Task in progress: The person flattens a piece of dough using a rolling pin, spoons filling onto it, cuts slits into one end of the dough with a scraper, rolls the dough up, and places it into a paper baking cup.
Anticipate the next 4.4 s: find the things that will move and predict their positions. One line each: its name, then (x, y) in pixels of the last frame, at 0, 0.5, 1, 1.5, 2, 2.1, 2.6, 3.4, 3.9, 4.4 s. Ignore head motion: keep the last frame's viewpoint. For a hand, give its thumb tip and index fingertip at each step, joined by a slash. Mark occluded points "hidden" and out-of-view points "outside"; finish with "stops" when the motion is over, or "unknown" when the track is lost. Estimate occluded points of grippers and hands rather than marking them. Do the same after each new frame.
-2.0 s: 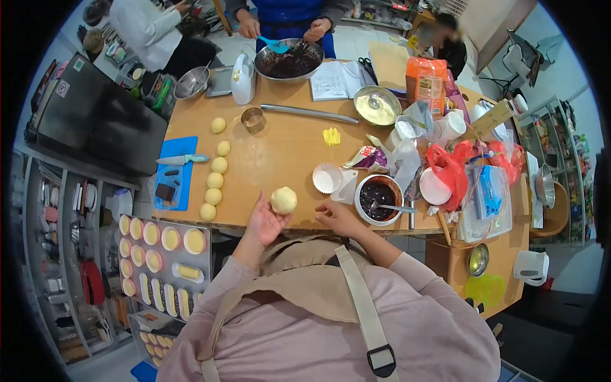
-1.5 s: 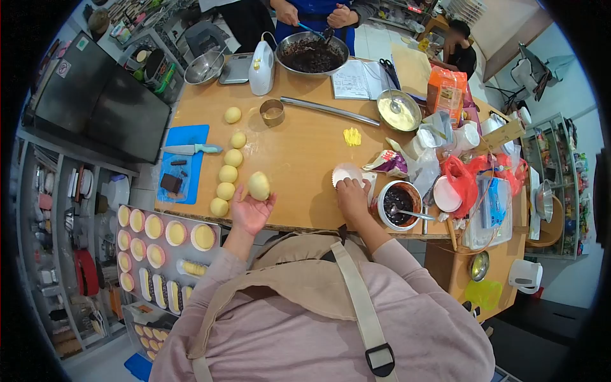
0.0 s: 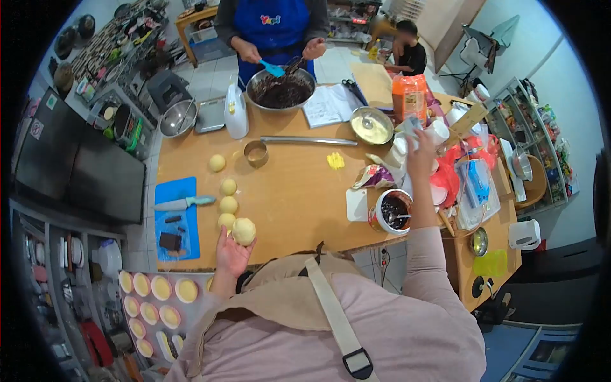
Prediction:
pale yellow piece of dough: (243, 231) (231, 247) (235, 245) (237, 249) (227, 253) (230, 251) (223, 253) (228, 251) (235, 242) (231, 249)
left hand: (221, 226)/(239, 222) (208, 246)/(225, 237) (210, 243)/(229, 234) (213, 246)/(231, 238) (204, 253)/(221, 243) (205, 251)/(224, 241) (198, 254)/(218, 243) (204, 251)/(222, 241) (212, 243)/(230, 232) (207, 250)/(225, 239)
right hand: (407, 140)/(414, 131) (325, 177)/(337, 158) (299, 232)/(298, 209) (268, 238)/(262, 212) (273, 204)/(278, 181) (266, 226)/(265, 201) (281, 189)/(290, 168) (280, 184)/(290, 163) (292, 246)/(284, 221) (270, 185)/(279, 163)

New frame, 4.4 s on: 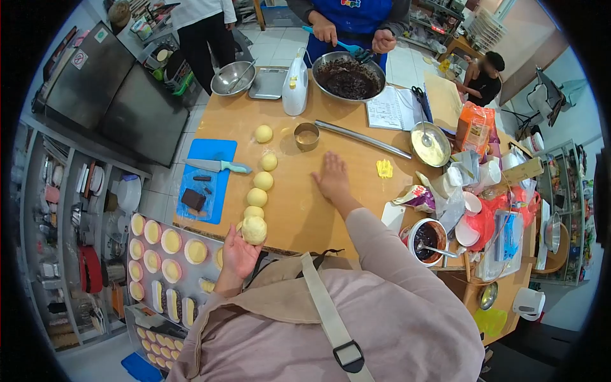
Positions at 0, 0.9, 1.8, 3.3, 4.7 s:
pale yellow piece of dough: (254, 230) (249, 231) (246, 238) (265, 226) (281, 225)
left hand: (229, 225)/(251, 218) (224, 227)/(246, 220) (222, 236)/(242, 229) (241, 219)/(262, 214) (260, 215)/(280, 214)
right hand: (312, 173)/(327, 154) (324, 161)/(341, 147) (316, 204)/(336, 186) (339, 213)/(347, 192) (306, 247)/(301, 223)

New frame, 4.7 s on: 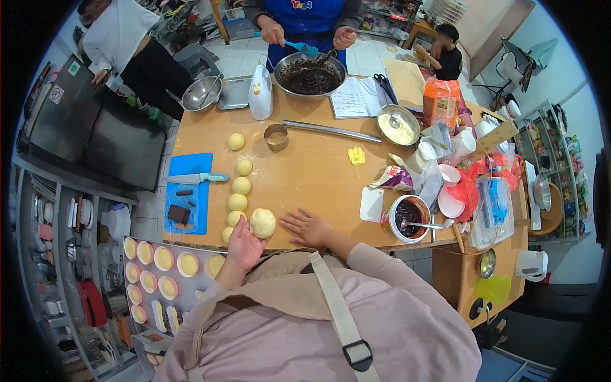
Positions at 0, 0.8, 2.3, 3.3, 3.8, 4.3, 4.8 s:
pale yellow piece of dough: (263, 223) (300, 190) (318, 210) stops
steel rolling pin: (333, 130) (333, 130) (331, 131) (313, 205) (316, 204) (315, 212) (316, 224)
left hand: (240, 215)/(259, 212) (304, 192)/(301, 184) (246, 247)/(227, 224) (278, 210)/(283, 198) (291, 198)/(285, 177) (292, 206)/(287, 187) (293, 229)/(289, 208)
right hand: (291, 242)/(282, 220) (349, 226)/(353, 221) (364, 139)/(362, 136) (348, 208)/(348, 202) (342, 198)/(348, 184) (337, 210)/(345, 191) (339, 238)/(345, 215)

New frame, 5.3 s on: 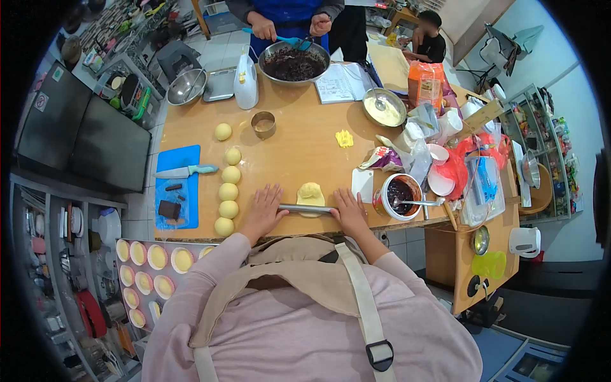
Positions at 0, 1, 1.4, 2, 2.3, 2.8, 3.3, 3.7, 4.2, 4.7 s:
steel rolling pin: (306, 209) (305, 191) (302, 171) (302, 163) (301, 155) (299, 153) (302, 157) (306, 170) (307, 159) (302, 152)
left hand: (287, 213)/(280, 188) (285, 197)/(277, 179) (281, 163)/(270, 141) (286, 175)/(279, 153) (283, 156)/(273, 133) (284, 171)/(276, 149) (288, 170)/(279, 145) (291, 183)/(285, 162) (309, 193)/(309, 166) (315, 231)/(323, 209)
right hand: (332, 210)/(336, 193) (325, 194)/(330, 175) (324, 156)/(332, 137) (325, 165)/(330, 148) (322, 147)/(331, 129) (325, 164)/(329, 152) (332, 172)/(335, 161) (331, 173)/(339, 155) (332, 160)/(331, 149) (331, 175)/(332, 167)

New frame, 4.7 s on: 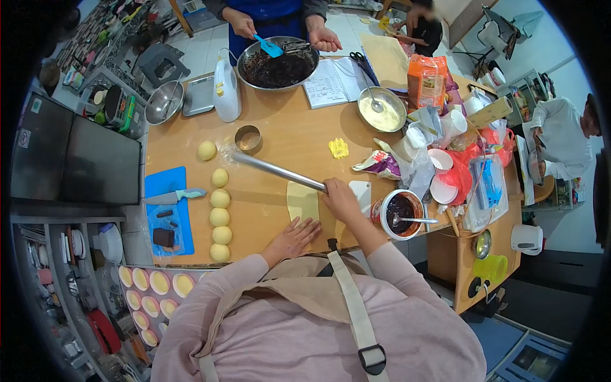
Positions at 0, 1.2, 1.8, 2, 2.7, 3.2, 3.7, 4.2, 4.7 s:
pale yellow piece of dough: (303, 206) (303, 206) (303, 206) (303, 206) (305, 208) (304, 211) (304, 217) (296, 178) (296, 201)
steel rolling pin: (291, 176) (330, 171) (359, 172) (356, 170) stops
left hand: (312, 251)/(318, 228) (306, 256)/(307, 228) (299, 240)/(294, 211) (294, 219)/(285, 190) (298, 193)/(296, 181) (299, 194)/(299, 187) (292, 205)/(292, 200) (284, 195)/(282, 188) (290, 235)/(289, 230)
right hand: (325, 194)/(326, 185) (343, 216)/(338, 199) (351, 211)/(358, 189) (352, 211)/(359, 189) (345, 203)/(351, 183) (312, 192)/(307, 184) (313, 203)/(312, 198) (317, 189)/(313, 184) (315, 227)/(311, 225)

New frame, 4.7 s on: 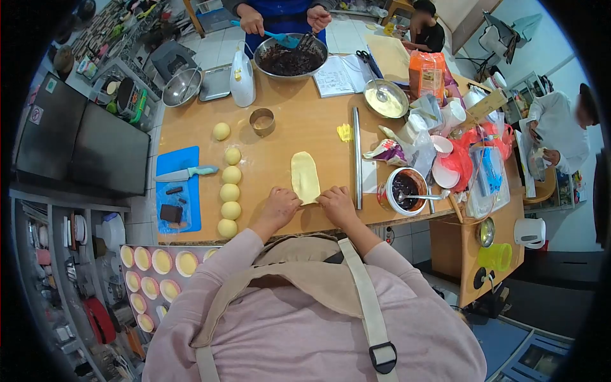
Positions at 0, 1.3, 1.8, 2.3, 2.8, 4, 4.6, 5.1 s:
left hand: (299, 211)/(298, 206) (301, 233)/(298, 207) (301, 233)/(299, 208) (299, 233)/(299, 208) (298, 234)/(299, 211) (302, 232)/(303, 211) (297, 200)/(291, 176) (294, 166)/(292, 156)
right hand: (323, 203)/(319, 201) (316, 221)/(317, 210) (312, 219)/(310, 210) (311, 223)/(308, 213) (311, 224)/(307, 216) (313, 223)/(310, 214) (319, 187)/(317, 180) (305, 159)/(303, 150)

